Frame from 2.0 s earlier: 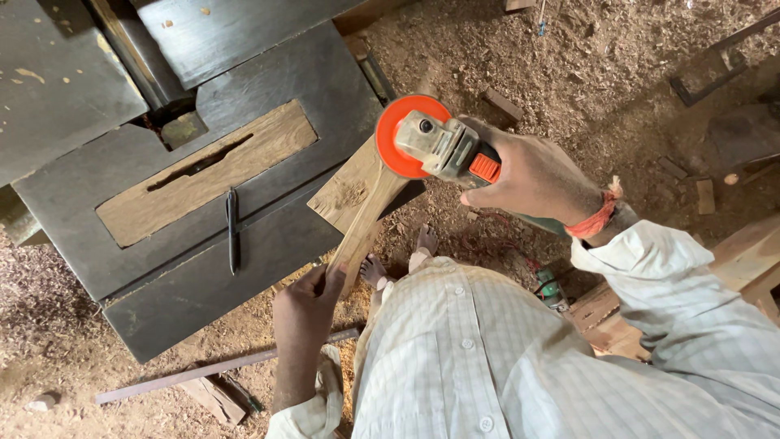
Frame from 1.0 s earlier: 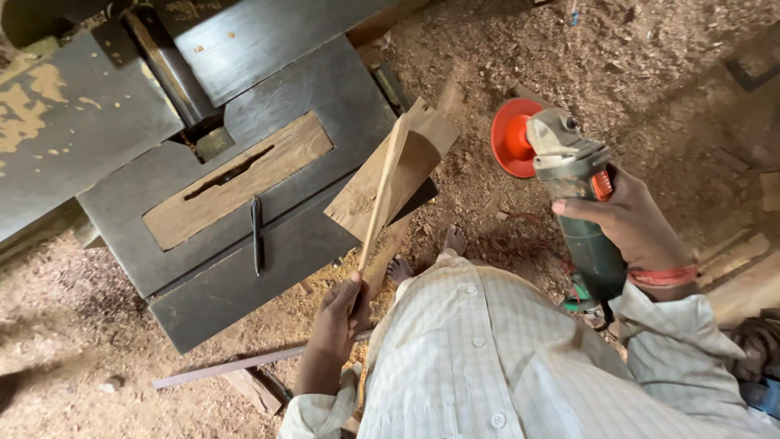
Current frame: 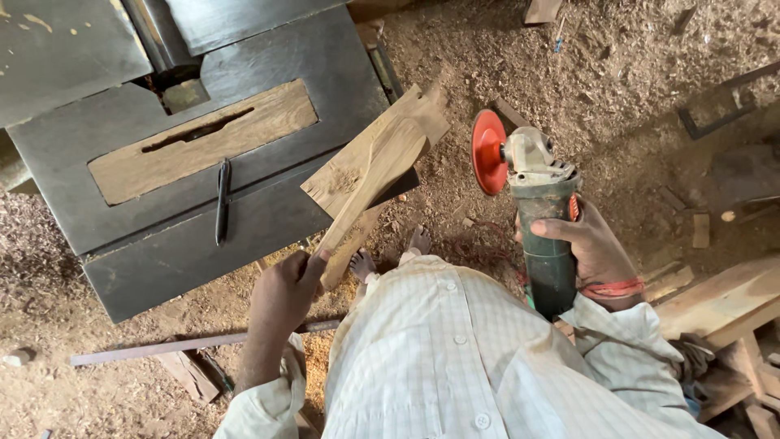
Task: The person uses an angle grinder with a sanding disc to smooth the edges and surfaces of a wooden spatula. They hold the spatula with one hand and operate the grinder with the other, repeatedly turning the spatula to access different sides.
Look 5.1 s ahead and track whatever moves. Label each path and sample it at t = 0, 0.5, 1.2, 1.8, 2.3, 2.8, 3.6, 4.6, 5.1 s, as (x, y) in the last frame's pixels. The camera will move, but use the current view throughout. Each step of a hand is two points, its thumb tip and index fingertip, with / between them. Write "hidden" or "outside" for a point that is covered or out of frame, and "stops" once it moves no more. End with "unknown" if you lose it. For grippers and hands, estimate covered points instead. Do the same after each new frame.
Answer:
angle grinder with orange disc: (540, 207) (537, 211) (532, 216) (558, 240) (586, 278) (565, 258) (492, 203) (502, 214) (484, 204)
wooden spatula: (368, 189) (384, 178) (372, 182) (390, 158) (399, 169) (403, 177) (417, 176) (418, 167) (416, 173)
left hand: (325, 255)/(314, 281) (346, 270)/(338, 246) (366, 266)/(372, 268) (408, 238)/(427, 233) (335, 110)/(320, 90) (377, 110)/(382, 91) (393, 108)/(400, 96) (383, 99)/(384, 107) (384, 101)/(389, 101)
right hand: (541, 225)/(530, 201) (540, 236)/(522, 204) (539, 246)/(512, 211) (558, 260)/(539, 229) (585, 302)/(566, 266) (576, 279)/(537, 254) (498, 220)/(475, 198) (510, 230)/(482, 207) (488, 221)/(466, 195)

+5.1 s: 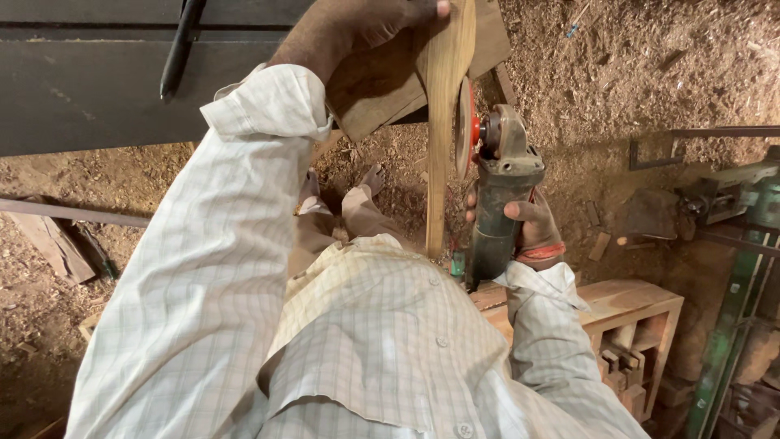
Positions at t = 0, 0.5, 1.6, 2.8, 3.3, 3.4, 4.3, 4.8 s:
angle grinder with orange disc: (503, 183) (507, 198) (546, 283) (557, 242) (553, 180) (549, 171) (533, 147) (536, 159)
wooden spatula: (442, 116) (440, 119) (468, 104) (489, 75) (484, 72) (464, 76) (455, 97) (458, 99)
left hand: (444, 2)/(445, 6) outside/(453, 10) (426, 19)/outside (411, 114)/(402, 51) (405, 97)/(399, 75) (409, 102)/(400, 78) (410, 107)/(409, 88) (409, 116)/(410, 88)
right hand: (505, 205)/(481, 164) (510, 222)/(479, 185) (551, 296)/(526, 271) (547, 266)/(537, 231) (532, 215)/(540, 171) (525, 210)/(529, 165) (513, 182)/(521, 145) (517, 204)/(521, 162)

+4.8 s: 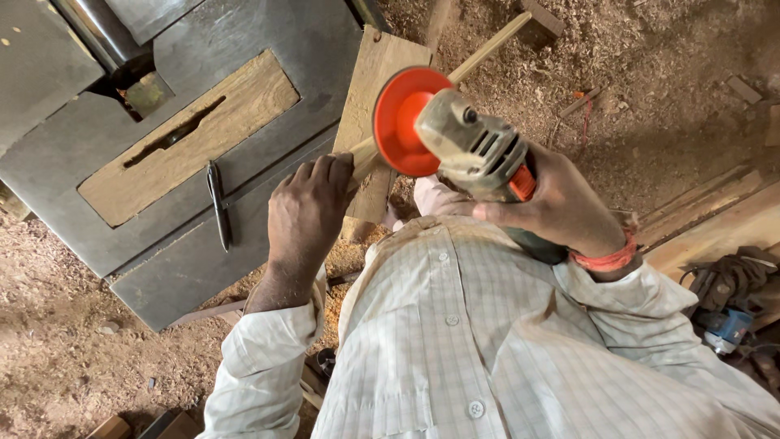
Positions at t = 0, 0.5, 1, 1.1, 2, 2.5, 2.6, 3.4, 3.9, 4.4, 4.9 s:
angle grinder with orange disc: (481, 159) (466, 162) (480, 155) (486, 151) (468, 162) (477, 150) (482, 147) (473, 171) (484, 158) (579, 139) (602, 159)
wooden spatula: (396, 134) (397, 130) (396, 136) (395, 138) (393, 144) (392, 148) (396, 145) (396, 143) (393, 146) (423, 122) (396, 119)
left hand: (357, 179)/(344, 160) (359, 186)/(347, 164) (355, 190)/(346, 170) (355, 189)/(346, 169) (349, 188)/(344, 169) (349, 190)/(345, 172) (352, 188)/(345, 171) (355, 188)/(348, 172) (351, 193)/(347, 172) (369, 197)/(348, 151) (333, 178)/(289, 140)
right hand: (477, 216)/(475, 164) (468, 223)/(468, 158) (472, 210)/(482, 145) (477, 205)/(490, 139) (467, 220)/(472, 143) (468, 206)/(483, 140) (471, 203)/(488, 141) (467, 229)/(471, 158) (473, 212)/(486, 150) (549, 183)/(561, 146) (585, 192)/(582, 168)

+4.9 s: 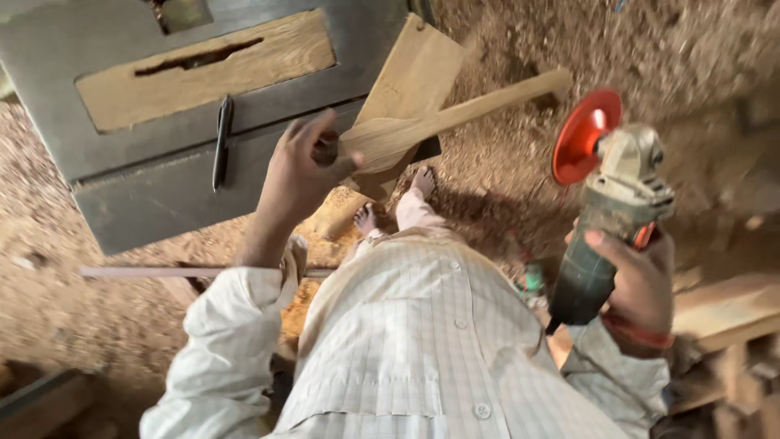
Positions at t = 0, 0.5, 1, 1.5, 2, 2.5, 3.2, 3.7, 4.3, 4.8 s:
angle grinder with orange disc: (615, 207) (552, 194) (481, 160) (477, 164) (500, 157) (485, 170) (509, 161) (500, 171) (496, 162) (530, 152)
wooden spatula: (439, 122) (417, 127) (396, 127) (395, 133) (418, 129) (411, 138) (423, 136) (420, 143) (417, 148) (434, 140)
left hand: (364, 159)/(332, 111) (354, 147)/(339, 122) (359, 154)/(347, 138) (359, 159)/(350, 145) (360, 164)/(356, 147) (362, 164)/(360, 149) (362, 169)/(365, 150) (364, 169)/(366, 154) (365, 170)/(370, 155) (363, 172)/(373, 158)
right hand: (594, 233)/(594, 212) (534, 225)/(540, 184) (468, 202)/(469, 160) (461, 202)/(464, 159) (480, 195)/(491, 159) (474, 217)/(477, 170) (491, 200)/(499, 162) (487, 221)/(487, 173) (480, 206)/(490, 162) (507, 192)/(514, 157)

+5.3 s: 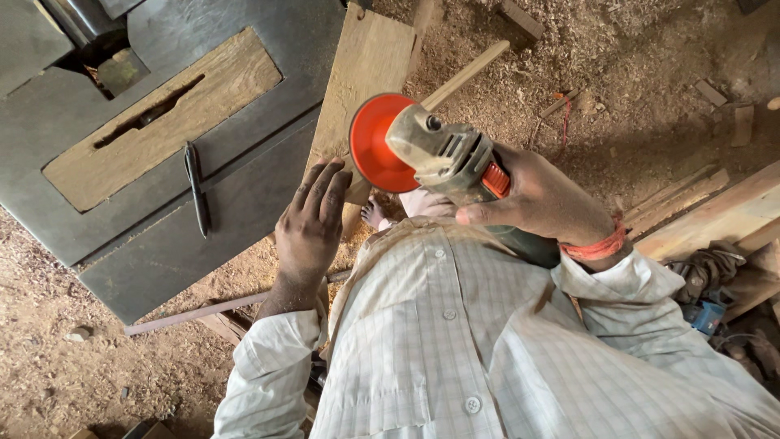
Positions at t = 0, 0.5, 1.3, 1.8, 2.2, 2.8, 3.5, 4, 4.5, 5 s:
angle grinder with orange disc: (457, 165) (482, 137) (451, 160) (486, 139) (533, 104) (572, 137) (532, 148) (496, 153) (384, 162) (405, 156)
wooden spatula: (408, 122) (395, 140) (384, 131) (388, 135) (401, 124) (349, 108) (340, 119) (330, 111) (318, 141) (325, 146)
left hand: (333, 191)/(343, 170) (336, 189)/(342, 173) (338, 184)/(328, 172) (342, 188)/(326, 172) (342, 192)/(328, 177) (326, 204)/(313, 191) (339, 218)/(328, 198) (301, 191)/(286, 180) stops
right hand: (462, 221)/(451, 163) (474, 188)/(474, 144) (453, 221)/(446, 165) (477, 191)/(480, 136) (512, 150)/(518, 117) (559, 172)/(557, 139) (523, 174)/(517, 141) (492, 191)/(484, 146) (385, 210)/(380, 163) (406, 204)/(397, 156)

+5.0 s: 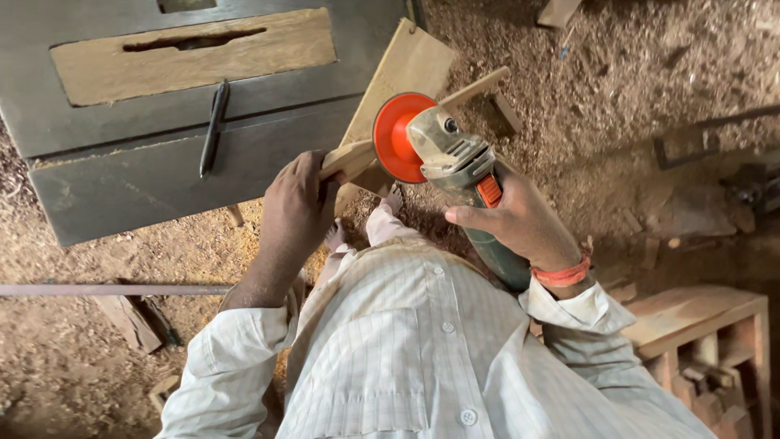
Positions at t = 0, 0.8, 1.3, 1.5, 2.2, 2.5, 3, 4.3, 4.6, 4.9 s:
angle grinder with orange disc: (461, 173) (471, 180) (510, 161) (532, 147) (487, 177) (494, 177) (485, 187) (527, 176) (552, 165) (484, 199)
wooden spatula: (378, 144) (393, 141) (409, 131) (409, 130) (387, 150) (395, 146) (392, 149) (402, 152) (402, 154) (392, 159)
left hand: (335, 178)/(325, 163) (338, 180)/(329, 162) (335, 180)/(327, 166) (333, 181)/(324, 167) (327, 190)/(325, 171) (326, 192)/(326, 172) (326, 194)/(325, 173) (320, 206)/(330, 180) stops
right hand: (451, 213)/(448, 172) (464, 223)/(464, 177) (495, 198)/(498, 165) (515, 183)/(518, 155) (482, 222)/(482, 182) (489, 217)/(493, 180) (479, 231)/(482, 185) (516, 216)/(519, 194) (537, 199)/(539, 172) (486, 241)/(489, 195)

